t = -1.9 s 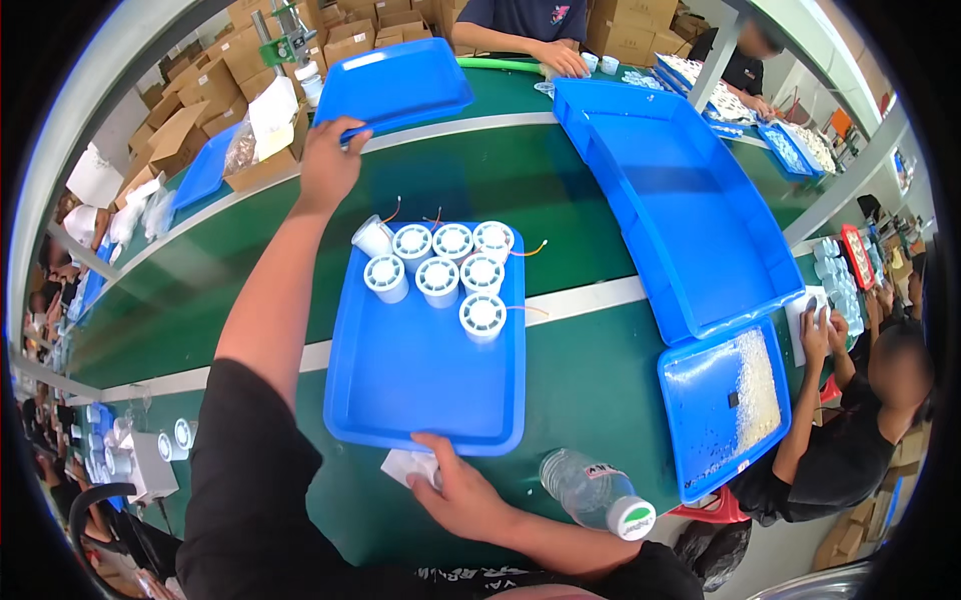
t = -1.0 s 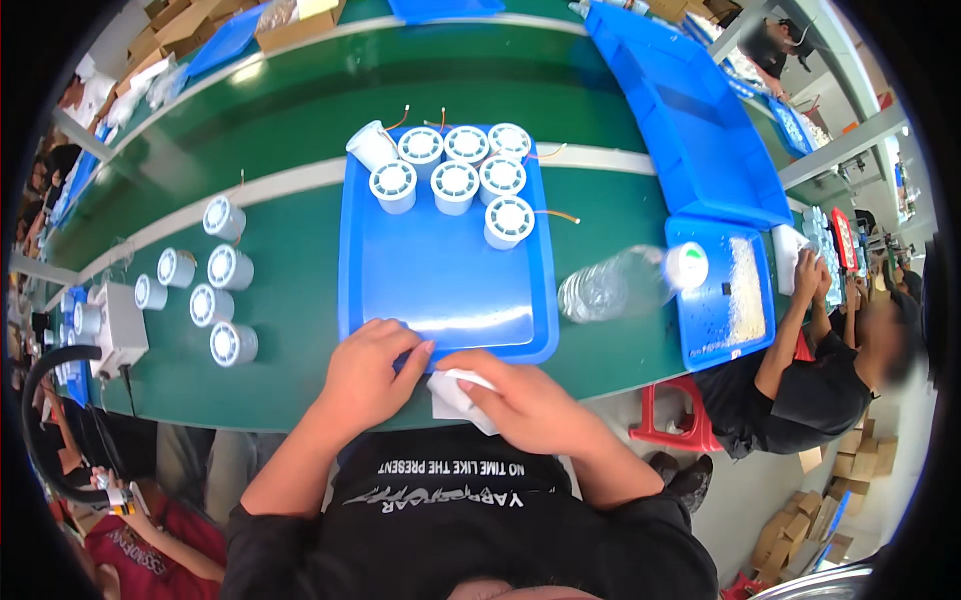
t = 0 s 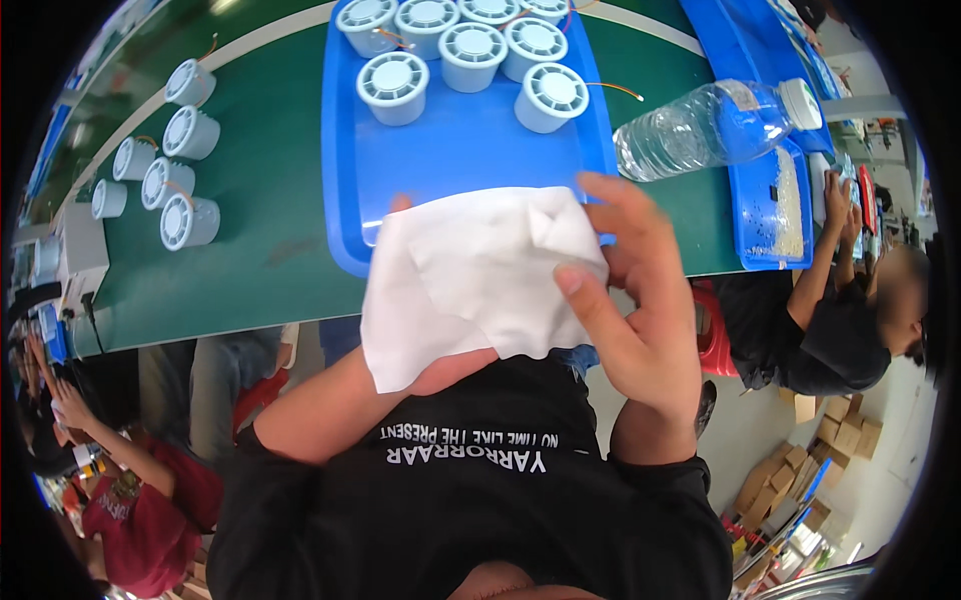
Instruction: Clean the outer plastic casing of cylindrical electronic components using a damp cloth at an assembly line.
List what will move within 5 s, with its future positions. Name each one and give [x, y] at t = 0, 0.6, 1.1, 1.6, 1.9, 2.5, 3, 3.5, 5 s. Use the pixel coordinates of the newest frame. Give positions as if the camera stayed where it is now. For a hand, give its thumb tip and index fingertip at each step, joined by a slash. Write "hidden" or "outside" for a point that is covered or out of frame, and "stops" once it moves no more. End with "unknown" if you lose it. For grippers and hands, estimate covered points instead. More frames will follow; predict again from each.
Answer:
white cleaning cloth: [480, 277] [446, 237] [416, 208] [399, 210] [397, 204] [414, 203] [389, 191] [401, 181] [630, 278]
clear plastic bottle: [715, 129] [705, 114] [601, 307] [583, 250] [577, 284] [533, 297] [599, 269] [591, 244] [739, 170]
left hand: [373, 203]/[522, 208] [322, 153]/[526, 161] [313, 146]/[467, 125] [294, 144]/[468, 110] [293, 141]/[443, 105] [316, 137]/[451, 110] [286, 128]/[433, 89] [293, 116]/[462, 88] [498, 226]/[480, 129]
right hand: [565, 278]/[585, 191] [662, 120]/[701, 83] [629, 404]/[662, 274] [615, 341]/[649, 223] [617, 367]/[648, 249] [599, 390]/[602, 259] [622, 357]/[662, 238] [616, 329]/[653, 237] [684, 239]/[611, 236]

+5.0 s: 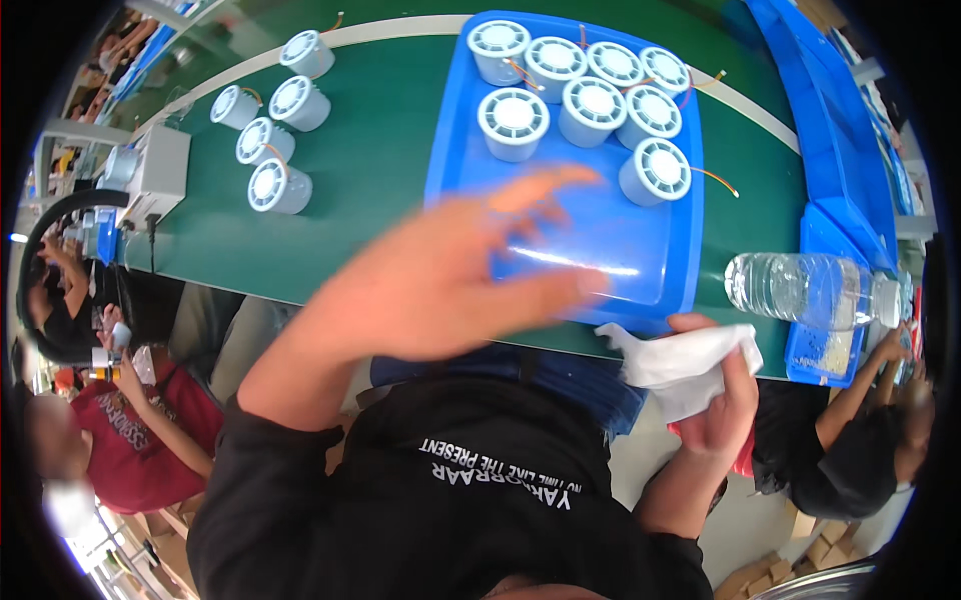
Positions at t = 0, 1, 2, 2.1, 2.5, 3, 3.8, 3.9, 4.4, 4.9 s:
white cleaning cloth: [683, 363] [664, 277] [590, 233] [610, 243] [550, 241] [588, 247] [619, 238] [627, 239] [635, 301] [637, 296]
pale blue wired cylinder: [512, 123] [520, 250] [548, 297] [564, 294] [544, 294] [565, 305] [570, 306] [571, 318] [550, 281] [570, 279]
left hand: [582, 290]/[586, 188] [488, 274]/[507, 214] [541, 357]/[538, 243] [543, 349]/[546, 231] [537, 345]/[535, 232] [545, 353]/[561, 230] [545, 341]/[562, 256] [532, 351]/[553, 278] [502, 292]/[531, 256] [523, 321]/[531, 213]
right hand: [742, 339]/[677, 319] [733, 261]/[678, 218] [621, 247]/[550, 241] [628, 241]/[567, 240] [545, 294]/[550, 232] [578, 292]/[583, 238] [594, 247]/[566, 260] [635, 219]/[591, 249] [750, 274]/[613, 260] [592, 324]/[599, 302]

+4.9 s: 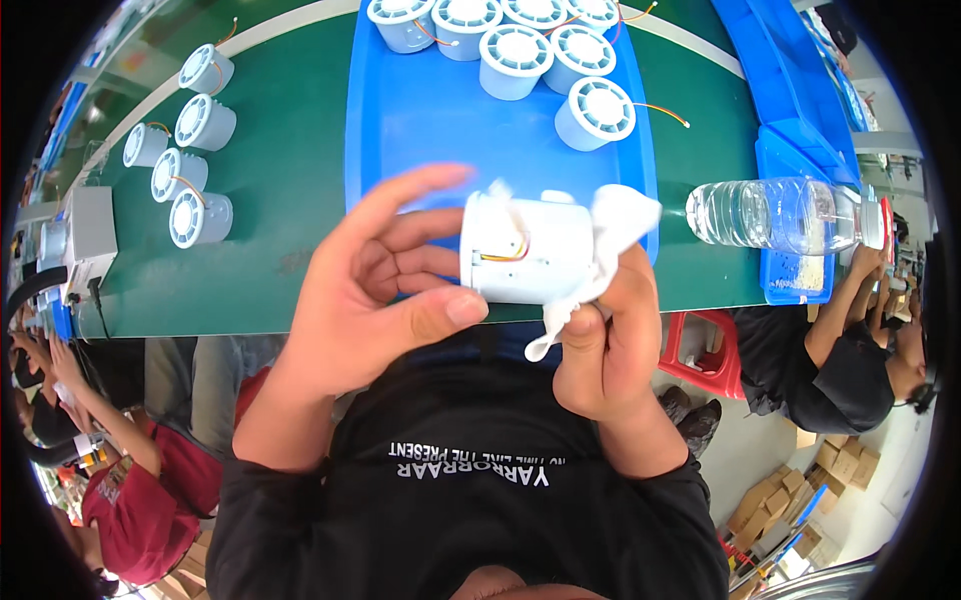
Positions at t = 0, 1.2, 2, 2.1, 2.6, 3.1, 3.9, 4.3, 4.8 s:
white cleaning cloth: [604, 255] [633, 248] [585, 245] [617, 233] [570, 266] [633, 261] [623, 250] [598, 246] [584, 300]
pale blue wired cylinder: [526, 249] [550, 248] [515, 243] [521, 248] [492, 259] [491, 236] [260, 121] [247, 123] [247, 123]
left hand: [481, 306]/[469, 183] [506, 330]/[504, 174] [484, 311]/[460, 182] [490, 325]/[460, 185] [496, 332]/[459, 202] [469, 318]/[423, 180] [267, 146]/[245, 91] [259, 68]/[251, 26] [344, 34]/outside
right hand: [558, 294]/[562, 268] [606, 313]/[595, 244] [586, 203]/[544, 219] [654, 175]/[563, 173] [499, 357]/[525, 289] [719, 289]/[650, 214] [710, 233]/[627, 180] [638, 234]/[574, 204] [631, 284]/[539, 269]

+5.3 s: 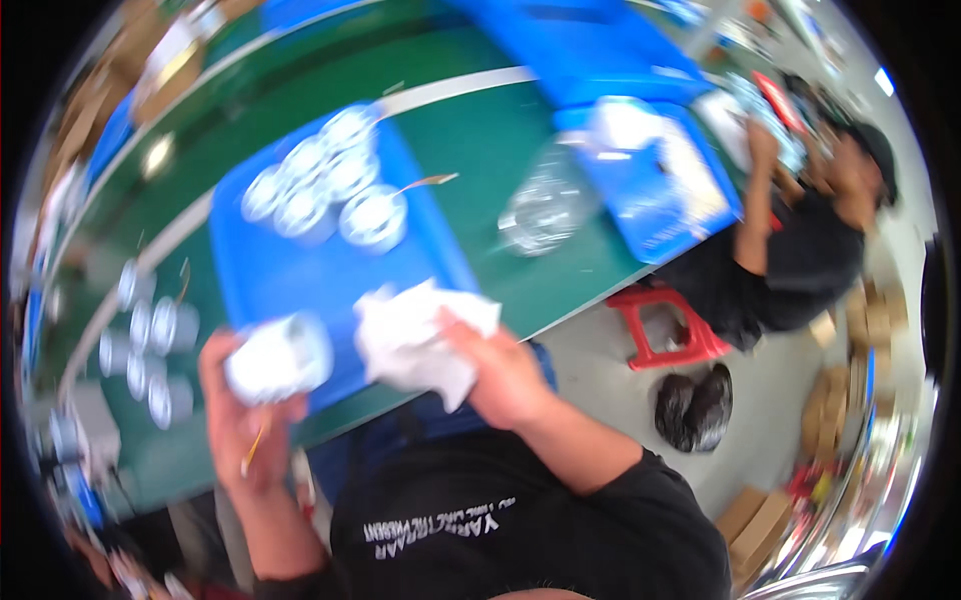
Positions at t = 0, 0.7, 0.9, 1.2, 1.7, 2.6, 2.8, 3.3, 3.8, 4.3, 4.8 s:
white cleaning cloth: [420, 339] [337, 342] [314, 358] [373, 301] [371, 319] [426, 301] [429, 320] [395, 363] [404, 350] stops
pale blue wired cylinder: [279, 360] [354, 384] [359, 403] [376, 365] [380, 383] [375, 390] [356, 390] [359, 384] [373, 366] [369, 361] [366, 371]
left hand: [261, 418]/[233, 322] [378, 425]/[325, 357] [377, 445]/[324, 367] [393, 419]/[337, 332] [380, 406]/[329, 339] [371, 419]/[319, 381] [361, 421]/[299, 382] [349, 407]/[339, 385] [359, 413]/[315, 344] [349, 423]/[313, 333] [354, 428]/[301, 343]
right hand: [448, 309]/[413, 303] [345, 397]/[334, 346] [338, 403]/[328, 347] [370, 302]/[363, 336] [352, 341]/[353, 353] [426, 263]/[417, 279] [429, 293]/[421, 293] [385, 390]/[365, 359] [398, 363]/[382, 343] [394, 371]/[386, 345] [403, 356]/[378, 343]

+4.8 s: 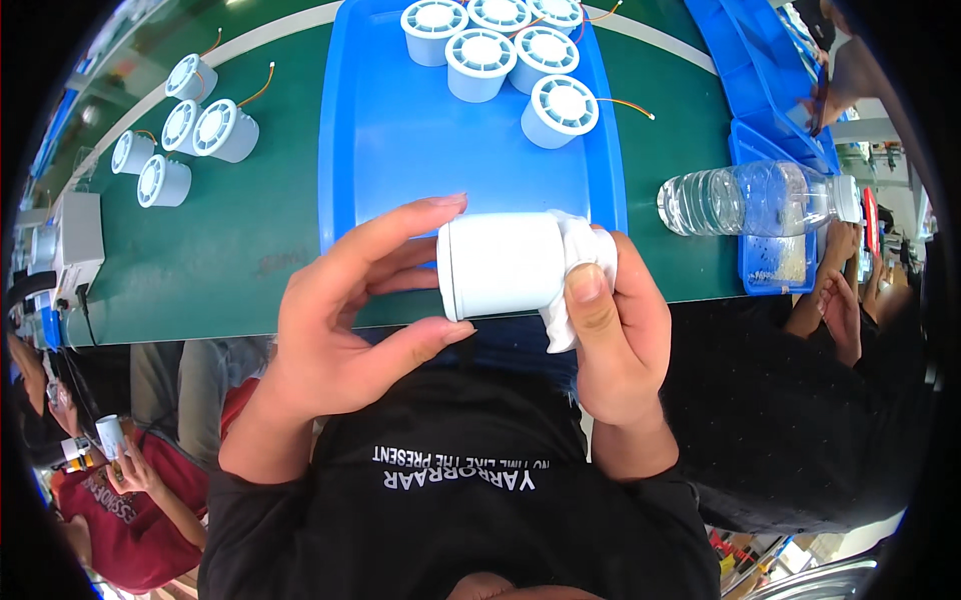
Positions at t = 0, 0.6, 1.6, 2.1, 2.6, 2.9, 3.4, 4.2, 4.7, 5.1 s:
white cleaning cloth: [583, 262] [590, 275] [566, 281] [572, 289] [568, 292] [563, 292] [586, 288] [551, 284] [583, 255] [480, 215]
pale blue wired cylinder: [503, 265] [497, 271] [479, 272] [470, 280] [454, 268] [474, 277] [501, 273] [485, 253] [423, 234] [397, 244]
left hand: [458, 328]/[444, 197] [452, 339]/[428, 206] [445, 335]/[424, 204] [444, 332]/[429, 214] [415, 291]/[426, 214] [451, 331]/[427, 213] [462, 336]/[448, 208] [444, 321]/[434, 199] [412, 304]/[375, 180] [397, 306]/[363, 190]
right hand: [588, 273]/[542, 241] [551, 309]/[558, 268] [519, 325]/[524, 290] [525, 317]/[529, 289] [538, 331]/[540, 295] [509, 324]/[519, 290] [547, 313]/[545, 273] [555, 253]/[524, 248] [670, 215]/[581, 176] [487, 318]/[490, 238]

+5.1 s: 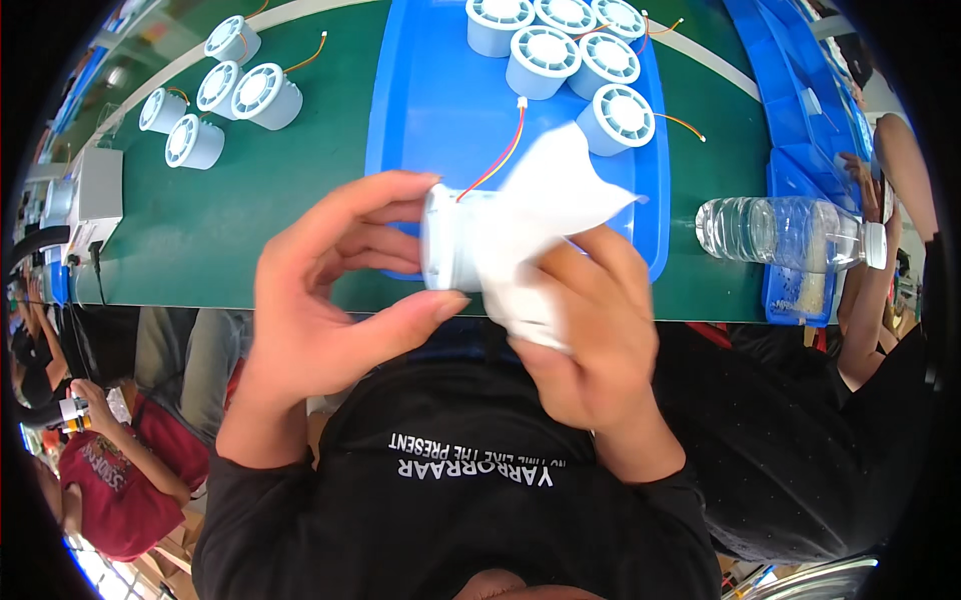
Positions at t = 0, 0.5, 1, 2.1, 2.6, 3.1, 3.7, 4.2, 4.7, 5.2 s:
white cleaning cloth: [544, 217] [589, 264] [566, 278] [629, 358] [623, 269] [652, 255] [592, 259] [553, 225] [652, 256] [547, 313]
pale blue wired cylinder: [468, 238] [209, 215] stops
left hand: [443, 299]/[420, 175] [200, 241]/[185, 188] [511, 300]/[519, 264] [497, 138]/[557, 200] [569, 294]/[538, 158] [532, 274]/[516, 165] [513, 250]/[510, 240] [588, 362]/[589, 349] [589, 394]/[614, 382] [558, 91]/[533, 27]
right hand: [539, 321]/[551, 242] [651, 242]/[600, 193] [574, 305]/[579, 262] [698, 390]/[654, 310] [702, 286]/[684, 256] [697, 284]/[733, 217] [644, 277]/[674, 261] [661, 250]/[576, 215] [743, 272]/[664, 199] [624, 283]/[561, 257]

